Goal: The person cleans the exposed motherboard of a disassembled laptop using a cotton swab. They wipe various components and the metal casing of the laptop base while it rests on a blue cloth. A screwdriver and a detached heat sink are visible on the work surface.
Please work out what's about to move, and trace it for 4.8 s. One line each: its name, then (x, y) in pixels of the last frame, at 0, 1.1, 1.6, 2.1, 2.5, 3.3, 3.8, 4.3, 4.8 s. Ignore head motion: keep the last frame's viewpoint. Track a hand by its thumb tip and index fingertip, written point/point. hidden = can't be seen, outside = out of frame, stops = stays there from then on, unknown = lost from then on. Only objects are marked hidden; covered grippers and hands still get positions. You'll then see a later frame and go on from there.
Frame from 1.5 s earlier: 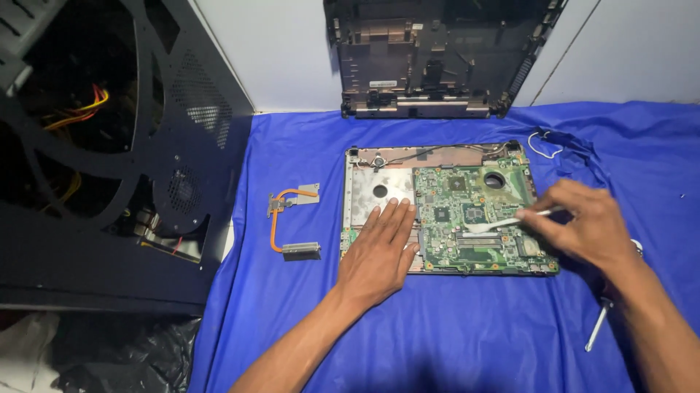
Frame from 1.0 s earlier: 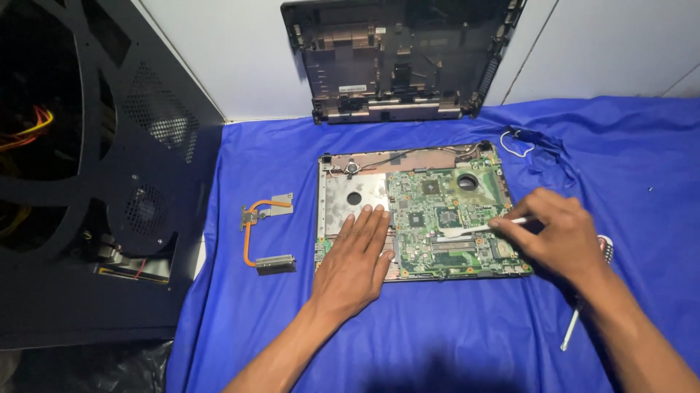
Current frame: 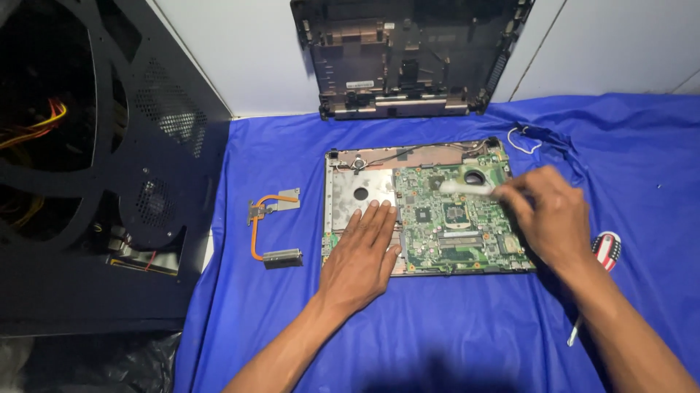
white and pink toothbrush: (490, 191) (439, 182) (441, 178) (444, 199) (440, 173) (395, 238) (388, 213) (382, 189) (370, 244)
left hand: (399, 248)/(395, 210) (400, 246)/(394, 209) (401, 249)/(395, 211) (401, 249)/(393, 211) (400, 247)/(395, 210) (331, 212)/(332, 199) (333, 214)/(324, 196) (320, 213)/(322, 196) (319, 215)/(323, 196)
right hand: (497, 192)/(510, 190) (456, 202)/(449, 198) (454, 205)/(453, 198) (460, 211)/(450, 199) (454, 181)/(445, 173) (412, 273)/(402, 244) (389, 240)/(380, 220) (401, 194)/(382, 187) (393, 255)/(377, 249)

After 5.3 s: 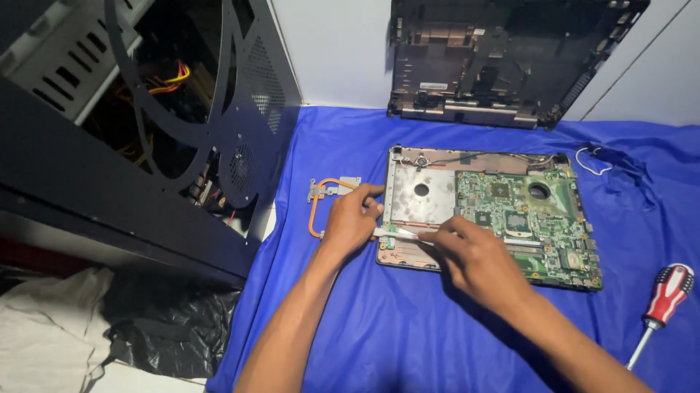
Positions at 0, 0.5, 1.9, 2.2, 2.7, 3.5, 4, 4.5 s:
white and pink toothbrush: (418, 237) (433, 241) (495, 233) (496, 226) (506, 220) stops
white flat ribbon cable: (413, 236) (413, 236) (413, 236) (413, 236) (451, 250) (454, 252) hidden hidden
left hand: (376, 206)/(380, 192) (376, 207)/(380, 193) (376, 207)/(383, 192) (385, 210)/(386, 186) (440, 249)/(432, 245) (437, 244)/(430, 244) (431, 244)/(426, 249) (435, 235)/(427, 241)
right hand: (442, 254)/(426, 247) (460, 258)/(442, 247) (526, 246)/(504, 231) (515, 236)/(496, 226) (527, 229)/(516, 218) stops

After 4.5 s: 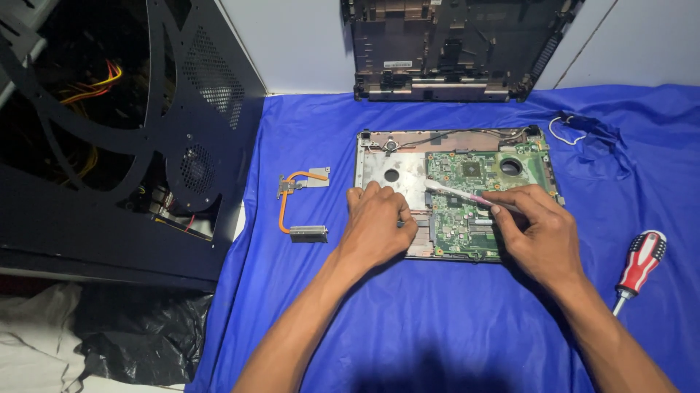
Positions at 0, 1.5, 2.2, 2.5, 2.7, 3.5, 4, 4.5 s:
white flat ribbon cable: hidden (423, 224) (405, 225) (398, 222) stops
left hand: (408, 220)/(400, 227) (424, 227)/(423, 221) (407, 235)/(406, 222) (379, 225)/(381, 214) (372, 222)/(373, 218) (389, 217)/(391, 213) (378, 225)/(376, 220) (364, 226)/(371, 219)

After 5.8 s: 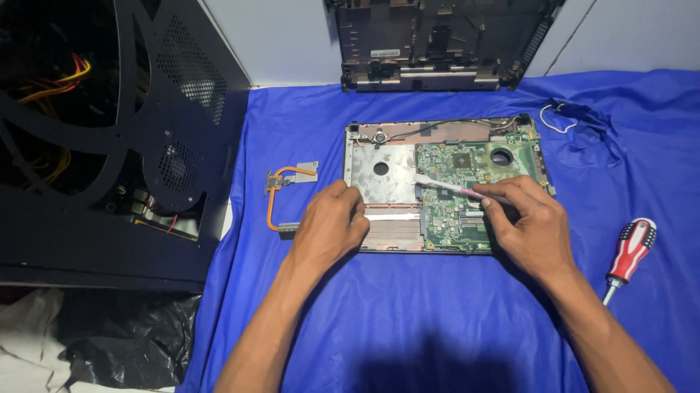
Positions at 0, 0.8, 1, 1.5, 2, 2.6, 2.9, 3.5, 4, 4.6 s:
white and pink toothbrush: (468, 192) (469, 192) (468, 192) (411, 209) (385, 188) (408, 243) (406, 236) (458, 246) (493, 228) (477, 197)
left hand: (357, 217)/(356, 213) (355, 213)/(362, 210) (357, 214)/(357, 195) (349, 208)/(346, 187) (337, 203)/(340, 182) (338, 201)/(340, 184) (339, 202)/(341, 185) (339, 203)/(340, 186) (340, 193)/(347, 173) (395, 224)/(393, 221)
right hand: (487, 199)/(477, 187) (487, 199)/(477, 187) (489, 200)/(478, 188) (441, 230)/(419, 213) (406, 193)/(391, 186) (448, 258)/(410, 239) (445, 243)/(407, 236) (493, 260)/(464, 245) (528, 244)/(506, 229) (512, 202)/(486, 194)

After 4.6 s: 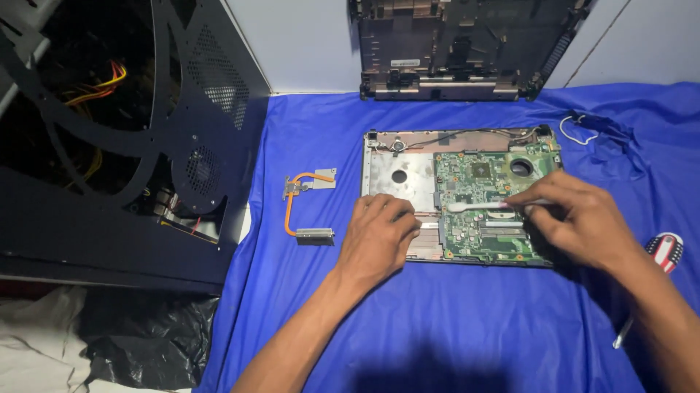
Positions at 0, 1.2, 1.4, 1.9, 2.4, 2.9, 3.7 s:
white and pink toothbrush: (500, 204) (468, 236) (458, 221) (460, 228) (458, 203) (482, 183) (495, 237)
left hand: (416, 229)/(415, 226) (457, 253)/(439, 200) (452, 263)/(440, 203) (450, 270)/(441, 202) (450, 271)/(443, 202) (462, 273)/(441, 201) (460, 276)/(439, 203)
right hand: (536, 210)/(509, 202) (470, 283)/(470, 248) (461, 267)/(464, 235) (462, 272)/(466, 259) (461, 247)/(462, 230) (483, 227)/(485, 207) (516, 278)/(500, 246)

